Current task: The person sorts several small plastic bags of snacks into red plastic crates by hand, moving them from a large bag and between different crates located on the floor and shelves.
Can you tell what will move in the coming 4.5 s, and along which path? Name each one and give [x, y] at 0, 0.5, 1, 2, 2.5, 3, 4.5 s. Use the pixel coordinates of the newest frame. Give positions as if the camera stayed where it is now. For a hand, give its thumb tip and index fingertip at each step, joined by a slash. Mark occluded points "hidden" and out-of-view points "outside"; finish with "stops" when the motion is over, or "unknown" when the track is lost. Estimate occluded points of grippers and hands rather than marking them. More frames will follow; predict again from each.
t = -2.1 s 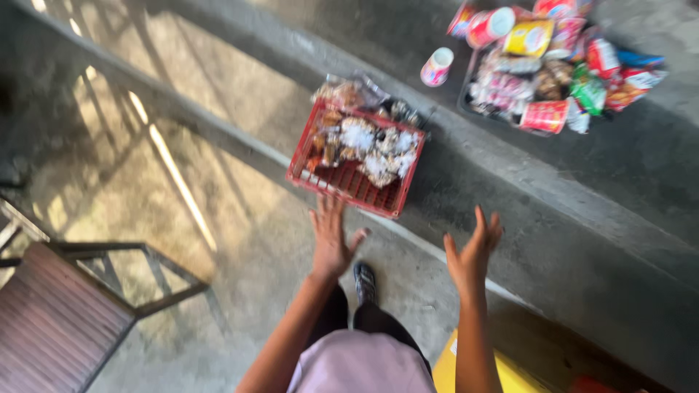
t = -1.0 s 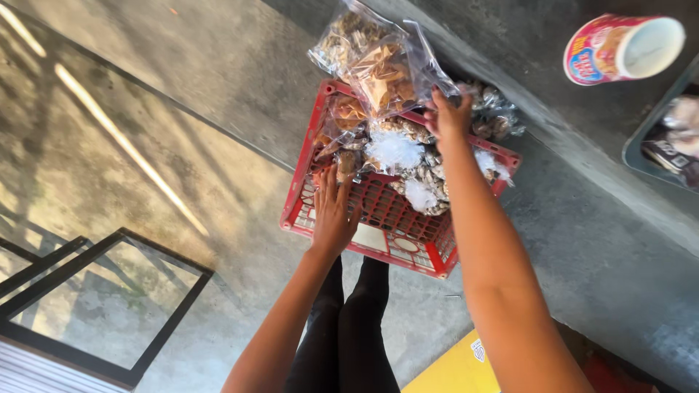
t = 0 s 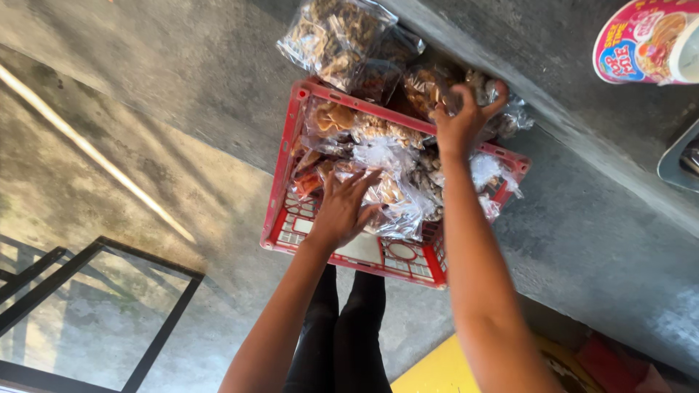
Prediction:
worn red plastic crate with white side panels: [388, 188] [388, 188] [388, 189] [369, 205] [388, 205] [392, 211] [392, 211]
clear zip bag of orange-tan chips: [391, 202] [381, 215] stops
clear zip bag of round brown snacks: [424, 92] [441, 82] [453, 81] [386, 166] [347, 168] stops
clear zip bag of greenish-brown crackers: [336, 42] [336, 42] [336, 42] [336, 42] [336, 42] [336, 42] [354, 53]
tied bunch of small peanut bags: [497, 107] [497, 107] [497, 107] [497, 107] [438, 100] [436, 217] [440, 250]
clear bag of dark snacks: [388, 63] [388, 63] [388, 63] [388, 63] [388, 63] [388, 63] [400, 95]
left hand: [382, 206]/[377, 168] [299, 160]/[274, 125] [287, 181]/[280, 143] [331, 186]/[349, 156] [282, 189]/[284, 155] [300, 127]/[311, 110] [343, 87]/[310, 47]
right hand: [439, 105]/[452, 92] [478, 123]/[478, 120] [507, 139]/[509, 138] [478, 147]/[491, 136] [449, 119]/[464, 102] [451, 240]/[467, 216] [409, 92]/[453, 87]

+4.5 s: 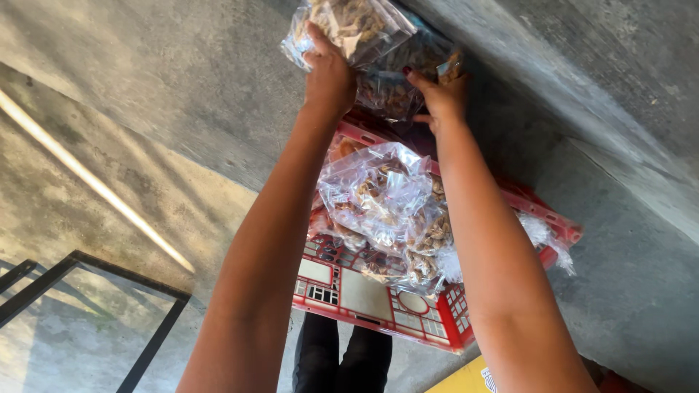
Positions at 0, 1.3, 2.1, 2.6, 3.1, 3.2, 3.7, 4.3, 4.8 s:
worn red plastic crate with white side panels: [421, 240] [421, 240] [405, 384] [449, 369] outside outside outside outside outside
clear zip bag of greenish-brown crackers: [347, 29] outside stops
left hand: [336, 69]/[299, 24] [271, 293]/[243, 267] [300, 284]/[301, 266] [423, 304]/[426, 290] outside outside outside outside outside
right hand: [407, 74]/[455, 68] [473, 336]/[489, 326] outside outside outside outside outside outside outside

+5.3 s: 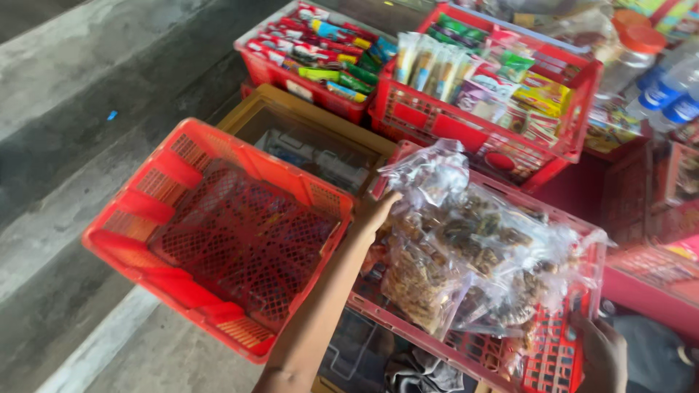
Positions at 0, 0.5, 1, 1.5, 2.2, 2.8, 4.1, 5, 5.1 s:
worn red plastic crate with white side panels: [481, 273] [478, 260] [464, 243] stops
clear zip bag of orange-tan chips: [421, 286] [421, 286] [421, 286] [421, 286] [363, 232] [240, 216] [268, 180] stops
flat red and cream packet: hidden hidden hidden hidden [314, 233] hidden [273, 236] outside outside
left hand: [401, 192]/[378, 189] [400, 200]/[369, 177] [382, 246]/[378, 215] [317, 314]/[302, 278] [277, 343]/[287, 283] [225, 249]/[199, 196] [262, 264]/[265, 213] outside outside
right hand: [577, 316]/[574, 313] [574, 303]/[581, 307] [565, 285]/[598, 281] [449, 282]/[467, 286] [393, 264]/[389, 264] [257, 216]/[265, 210] [292, 231]/[295, 225] outside outside

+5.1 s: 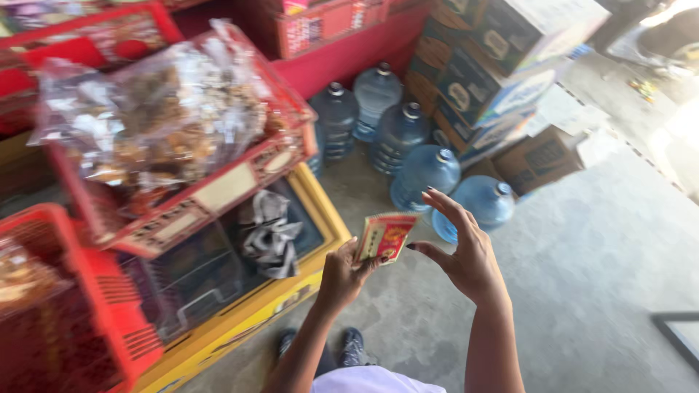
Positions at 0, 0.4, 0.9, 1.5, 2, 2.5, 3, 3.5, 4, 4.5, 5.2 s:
flat red and cream packet: [384, 238] [442, 171] [448, 69] [345, 37] outside outside [87, 37] hidden hidden hidden hidden
left hand: [384, 259]/[378, 250] [441, 190]/[436, 179] [443, 95]/[434, 71] [347, 69]/[328, 48] [278, 28]/[226, 18] [222, 10]/[163, 4] [206, 14]/[149, 4] [224, 50]/[185, 59] [307, 170]/[300, 206] [357, 249]/[360, 316] outside
right hand: [412, 249]/[427, 195] [468, 203]/[481, 166] [459, 66]/[457, 51] [356, 20]/[345, 14] outside outside [96, 35]/[70, 26] outside [271, 137]/[226, 121] [282, 216]/[221, 192] outside

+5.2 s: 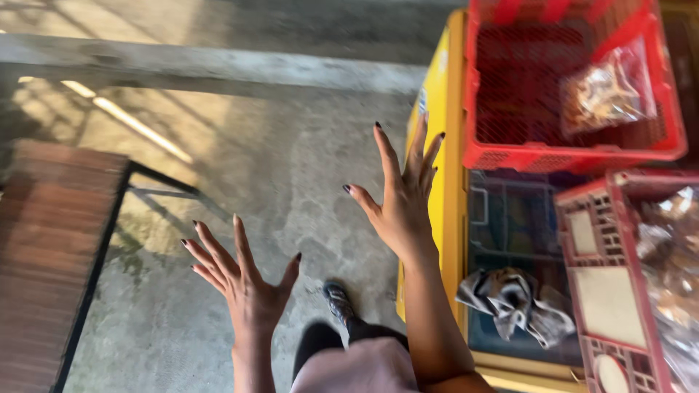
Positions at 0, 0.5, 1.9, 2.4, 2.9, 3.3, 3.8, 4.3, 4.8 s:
clear zip bag of orange-tan chips: [604, 94] [604, 94] [568, 69] [581, 52] [609, 5] [584, 44] outside outside outside
clear zip bag of greenish-brown crackers: outside outside outside outside outside outside outside outside [583, 8]
left hand: [300, 263]/[235, 219] [386, 73]/outside [555, 53]/[566, 25] [567, 28]/[586, 6] outside [534, 38]/[569, 10] outside outside [539, 45]/[554, 48]
right hand: [351, 193]/[383, 133] [443, 72]/[489, 54] [520, 50]/[562, 38] [525, 32]/[562, 27] outside outside outside [615, 14]/[630, 20] [561, 22]/[593, 22]

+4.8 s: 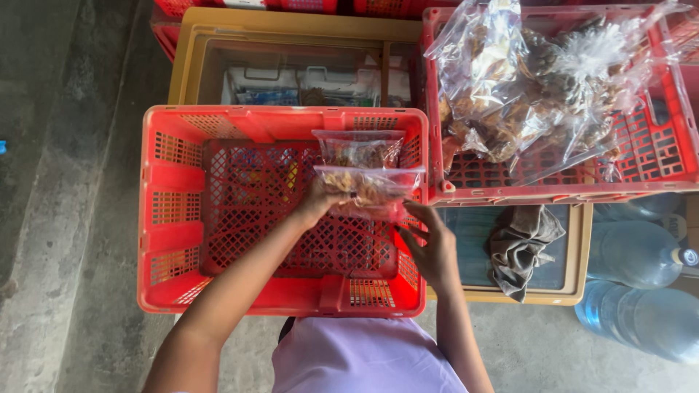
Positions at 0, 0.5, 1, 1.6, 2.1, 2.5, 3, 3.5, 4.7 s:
clear zip bag of round brown snacks: [478, 52] [478, 52] [478, 52] [471, 44] [478, 41] [417, 130] [368, 191] [362, 237] [340, 228]
clear zip bag of greenish-brown crackers: [368, 191] [359, 186] [368, 191] [349, 182] stops
left hand: [350, 198]/[351, 182] [352, 183]/[313, 145] [369, 179]/[318, 134] [425, 214]/[391, 157] [398, 200]/[358, 155] [406, 214]/[366, 135] [333, 213]/[342, 212] [340, 247]/[336, 236] [398, 192]/[392, 146]
right hand: [403, 227]/[408, 202] [364, 245]/[366, 218] [400, 204]/[407, 182] [467, 98]/[494, 64] [487, 50]/[503, 51] [436, 154]/[444, 153] [444, 164]/[467, 119] [396, 229]/[400, 206] [503, 137]/[514, 111]

